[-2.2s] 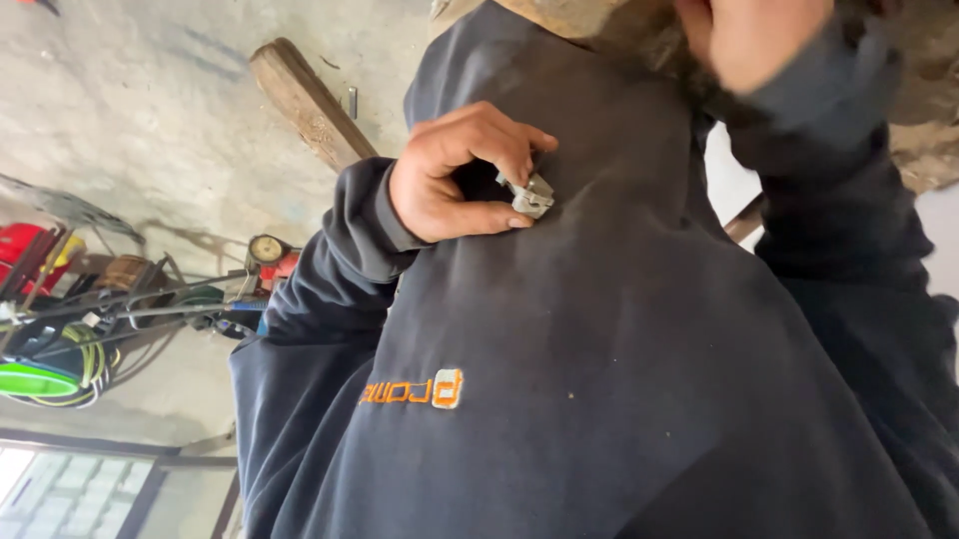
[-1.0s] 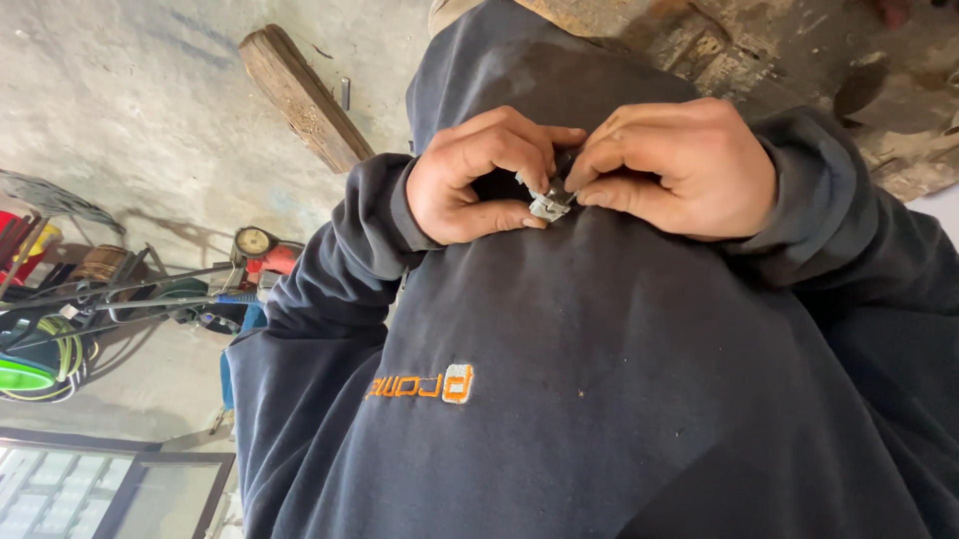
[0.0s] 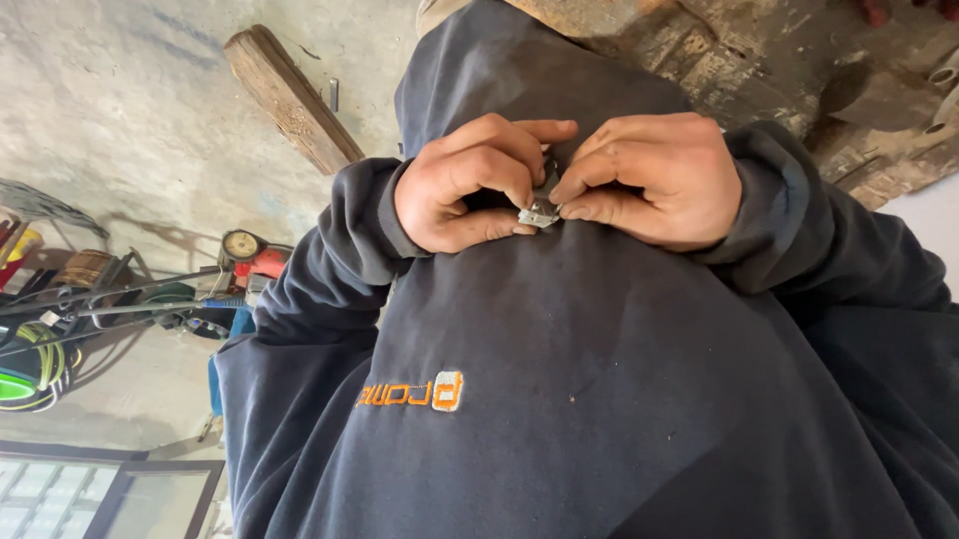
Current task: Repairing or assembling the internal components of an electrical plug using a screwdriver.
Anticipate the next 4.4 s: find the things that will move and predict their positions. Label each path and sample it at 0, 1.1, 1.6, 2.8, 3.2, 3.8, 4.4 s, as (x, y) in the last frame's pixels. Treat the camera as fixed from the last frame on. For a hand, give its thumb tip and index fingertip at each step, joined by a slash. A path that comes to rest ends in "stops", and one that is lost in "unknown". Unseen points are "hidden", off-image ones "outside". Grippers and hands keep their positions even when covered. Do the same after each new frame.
gray plug insert with metal terminals: (539, 210) (553, 190) (559, 198) (611, 15) (606, 25) (599, 32) (595, 34)
black and orange screwdriver: hidden hidden hidden hidden hidden (793, 148) (771, 85)
left hand: (528, 225)/(524, 200) (548, 208)/(548, 172) (552, 216)/(550, 182) (586, 47)/outside (597, 53)/outside (588, 53)/outside (593, 43)/outside
right hand: (567, 208)/(567, 189) (565, 177)/(595, 166) (583, 198)/(590, 176) (930, 96)/(942, 89) unknown

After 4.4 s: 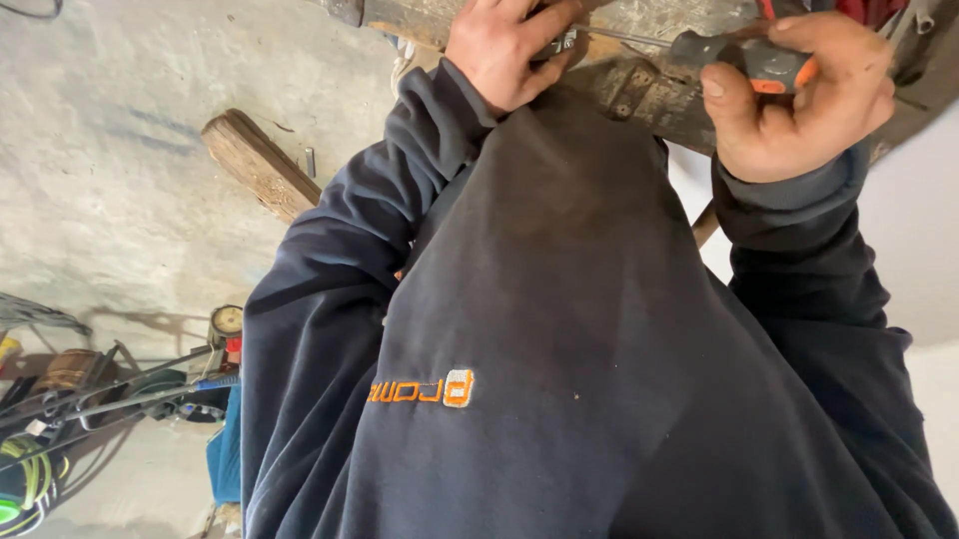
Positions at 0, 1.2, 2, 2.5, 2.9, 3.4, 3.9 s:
gray plug insert with metal terminals: (560, 40) (560, 40) (569, 43) (574, 47) (574, 48) (574, 51) (579, 54)
black and orange screwdriver: (719, 55) (726, 45) (707, 62) (679, 76) (667, 84) (665, 86) (660, 78)
left hand: (559, 50)/(581, 4) (556, 57)/(581, 8) (558, 63)/(581, 10) (564, 64)/(586, 14) (564, 70)/(585, 19) stops
right hand: (703, 81)/(795, 32) (732, 71)/(792, 18) (683, 103)/(767, 15) (679, 123)/(782, 97) (683, 135)/(763, 100) (660, 126)/(735, 70) (700, 115)/(735, 85)

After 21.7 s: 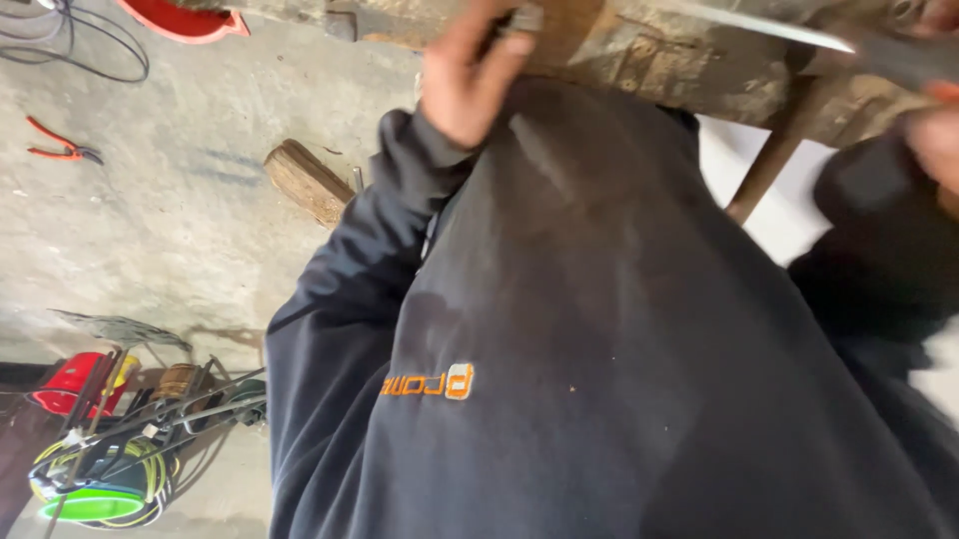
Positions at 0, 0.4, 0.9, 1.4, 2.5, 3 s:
gray plug insert with metal terminals: (523, 21) (489, 41) (445, 64) (409, 55) (501, 51) (479, 50)
white plastic plug housing: hidden hidden hidden outside (548, 39) (508, 36)
left hand: (521, 37)/(517, 0) (466, 17)/(503, 9) (412, 55)/(451, 16) (364, 52)/(412, 14) (476, 54)/(502, 6) (452, 61)/(479, 11)

